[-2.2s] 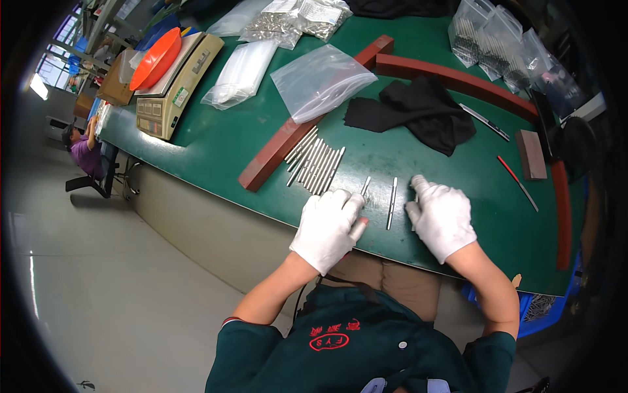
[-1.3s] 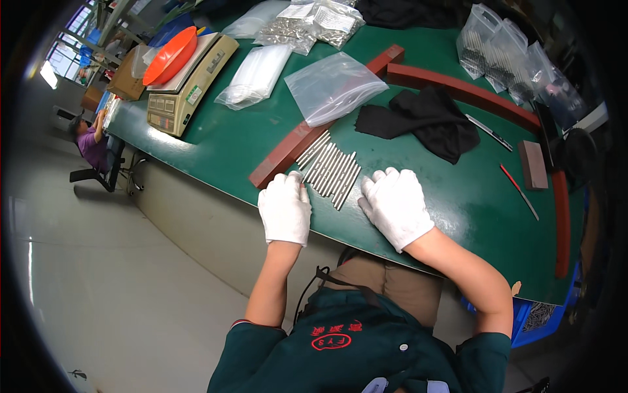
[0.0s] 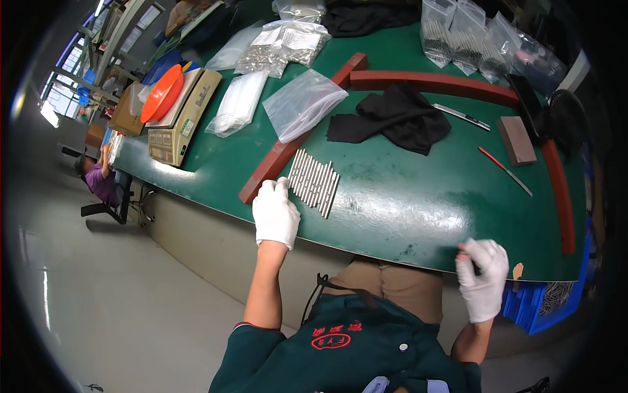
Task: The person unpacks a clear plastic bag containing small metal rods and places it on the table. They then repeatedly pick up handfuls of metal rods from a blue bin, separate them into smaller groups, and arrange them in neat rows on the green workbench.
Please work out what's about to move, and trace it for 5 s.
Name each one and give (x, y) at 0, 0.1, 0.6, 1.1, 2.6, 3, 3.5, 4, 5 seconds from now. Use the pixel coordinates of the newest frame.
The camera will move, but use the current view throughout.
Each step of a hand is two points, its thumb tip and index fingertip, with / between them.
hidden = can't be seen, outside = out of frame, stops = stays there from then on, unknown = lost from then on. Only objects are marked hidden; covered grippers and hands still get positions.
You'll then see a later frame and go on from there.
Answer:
long red-brown bar: (295, 133) (295, 133) (299, 129) (302, 139) (427, 126) stops
row of metal rods: (314, 181) (314, 181) (314, 181) (317, 181) (327, 182) (325, 182) (337, 179) stops
left hand: (284, 200)/(283, 180) (284, 201)/(282, 183) (266, 187)/(249, 176) (276, 198)/(260, 189) (324, 228)/(313, 215) (326, 214)/(323, 209) (338, 231)/(319, 192) (338, 182)/(342, 151) (344, 236)/(329, 206)
right hand: (457, 256)/(464, 252) (414, 251)/(423, 244) (338, 222)/(344, 207) (335, 212)/(340, 200) (372, 174)/(371, 157) (365, 179)/(363, 168) (478, 278)/(487, 271) (531, 322)/(532, 319) (537, 299)/(537, 303)

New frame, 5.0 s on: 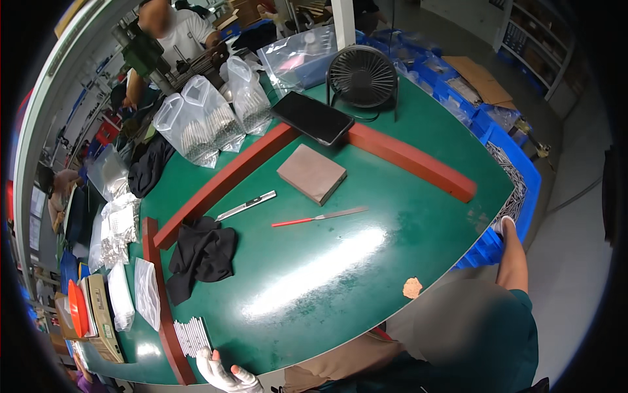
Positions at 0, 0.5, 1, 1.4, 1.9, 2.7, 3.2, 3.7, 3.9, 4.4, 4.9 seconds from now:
handful of metal rods: hidden hidden hidden hidden hidden hidden hidden hidden (520, 214) (354, 260) (263, 288)
left hand: (232, 368)/(209, 353) (233, 365)/(218, 353) (233, 364)/(221, 355) (232, 362)/(221, 354) (233, 367)/(216, 355) (232, 364)/(218, 354) (233, 363)/(222, 354) (226, 358)/(219, 349) (227, 358)/(221, 349) (234, 346)/(230, 331) (198, 259)/(201, 241)
right hand: (497, 216)/(501, 216) (499, 218)/(503, 220) (502, 220)/(505, 222) (503, 219)/(506, 220) (504, 217)/(509, 218) (509, 213)/(513, 213) (497, 221)/(499, 218) (499, 210)/(501, 206) (512, 212)/(513, 217) (327, 283)/(325, 265) (249, 309)/(235, 284)

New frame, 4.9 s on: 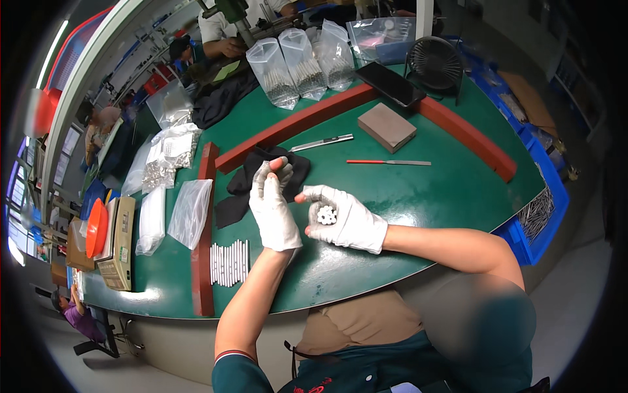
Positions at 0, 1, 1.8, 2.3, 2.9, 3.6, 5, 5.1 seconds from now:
handful of metal rods: (327, 214) (332, 211) (338, 202) (314, 187) (309, 187) stops
left hand: (270, 174)/(275, 161) (287, 187)/(301, 176) (342, 212)/(359, 209) (328, 202)/(338, 191) (322, 198)/(330, 188) (320, 199)/(327, 192) (326, 196)/(333, 193) (326, 196)/(332, 194)
right hand: (307, 232)/(299, 205) (314, 224)/(306, 211) (318, 182)/(315, 188) (329, 193)/(322, 188) (338, 172)/(336, 165) (323, 186)/(325, 175) (331, 162)/(334, 174) (330, 164)/(332, 174)

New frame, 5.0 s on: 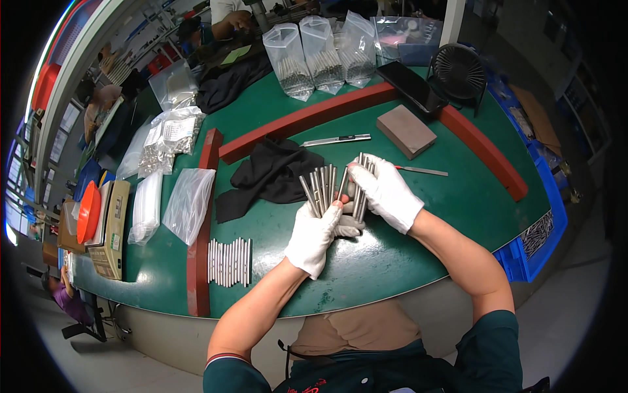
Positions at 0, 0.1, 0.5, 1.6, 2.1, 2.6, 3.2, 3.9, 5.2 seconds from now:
handful of metal rods: (323, 193) (320, 193) (322, 192) (298, 191) (319, 190) (319, 190) (272, 179) (214, 181) (174, 217)
small bunch of metal rods: (362, 189) (368, 189) (373, 186) (357, 207) (367, 201) (364, 194) (352, 208) (345, 209) (266, 258)
left hand: (338, 200)/(345, 197) (338, 199)/(344, 198) (338, 199)/(349, 200) (317, 191)/(317, 188) (342, 204)/(343, 202) (334, 198)/(341, 195) (285, 179)/(291, 173) (223, 177)/(233, 164) (183, 211)/(189, 198)
right hand: (347, 164)/(349, 176) (346, 166)/(347, 177) (348, 169)/(352, 170) (334, 205)/(333, 193) (336, 190)/(332, 188) (335, 184)/(340, 183) (333, 211)/(339, 203) (323, 214)/(323, 208) (273, 248)/(285, 231)

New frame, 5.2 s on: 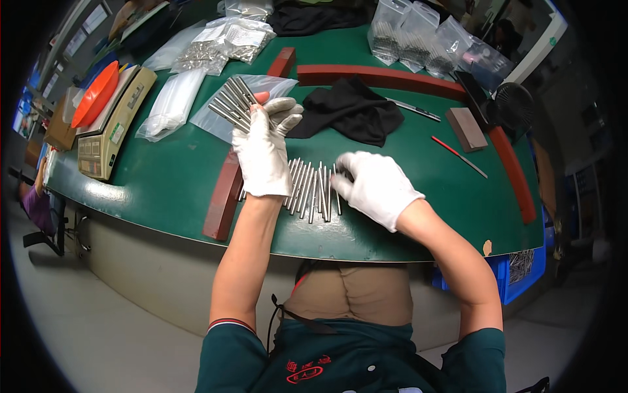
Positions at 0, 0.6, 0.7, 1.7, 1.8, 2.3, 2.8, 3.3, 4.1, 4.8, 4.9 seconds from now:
row of metal rods: (286, 187) (292, 186) (293, 185) (279, 185) (279, 185) (279, 185) (279, 185) (279, 185) (279, 185) (298, 180) (296, 180)
handful of metal rods: (238, 106) (246, 108) (247, 107) (387, 146) (387, 145) (344, 114) (384, 148) (293, 97) (414, 147) (366, 205) (366, 205)
left hand: (257, 103)/(265, 93) (265, 106)/(273, 97) (267, 107)/(276, 99) (398, 157)/(405, 162) (398, 157)/(405, 162) (361, 122)/(371, 126) (394, 159)/(399, 170) (322, 100)/(335, 102) (389, 154)/(382, 140) (336, 224)/(324, 187) (333, 228)/(321, 195)
right hand: (334, 181)/(347, 170) (301, 220)/(317, 155) (305, 217)/(320, 152) (411, 137)/(398, 138) (410, 137)/(399, 138) (367, 217)/(370, 209) (406, 139)/(400, 136) (379, 175)/(381, 180) (417, 154)/(418, 147) (388, 201)/(389, 192) (378, 189)/(373, 179)

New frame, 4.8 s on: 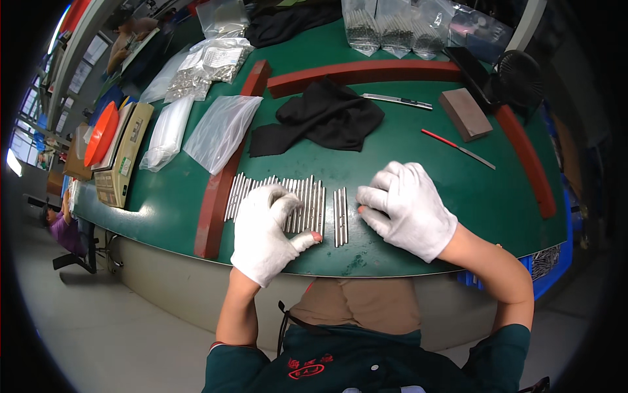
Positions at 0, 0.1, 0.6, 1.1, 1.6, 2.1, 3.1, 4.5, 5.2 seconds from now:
row of metal rods: (277, 196) (275, 196) (274, 200) (256, 211) (256, 211) (256, 211) (284, 209) (303, 201) (303, 201)
single metal rod: hidden (335, 218) (325, 207) (275, 255) (188, 315) (296, 301) hidden hidden hidden
left hand: (317, 238)/(298, 203) (315, 242)/(297, 210) (315, 239)/(296, 202) (281, 273)/(293, 275) (193, 325)/(205, 325) (300, 310)/(304, 306) (331, 256)/(329, 175) (353, 272)/(357, 235) (387, 271)/(390, 239)
right hand: (367, 211)/(367, 201) (356, 199)/(349, 189) (338, 181)/(331, 179) (265, 236)/(273, 230) (253, 292)/(254, 290) (293, 293)/(290, 280) (347, 249)/(357, 218) (540, 262)/(539, 265) (539, 258)/(539, 260)

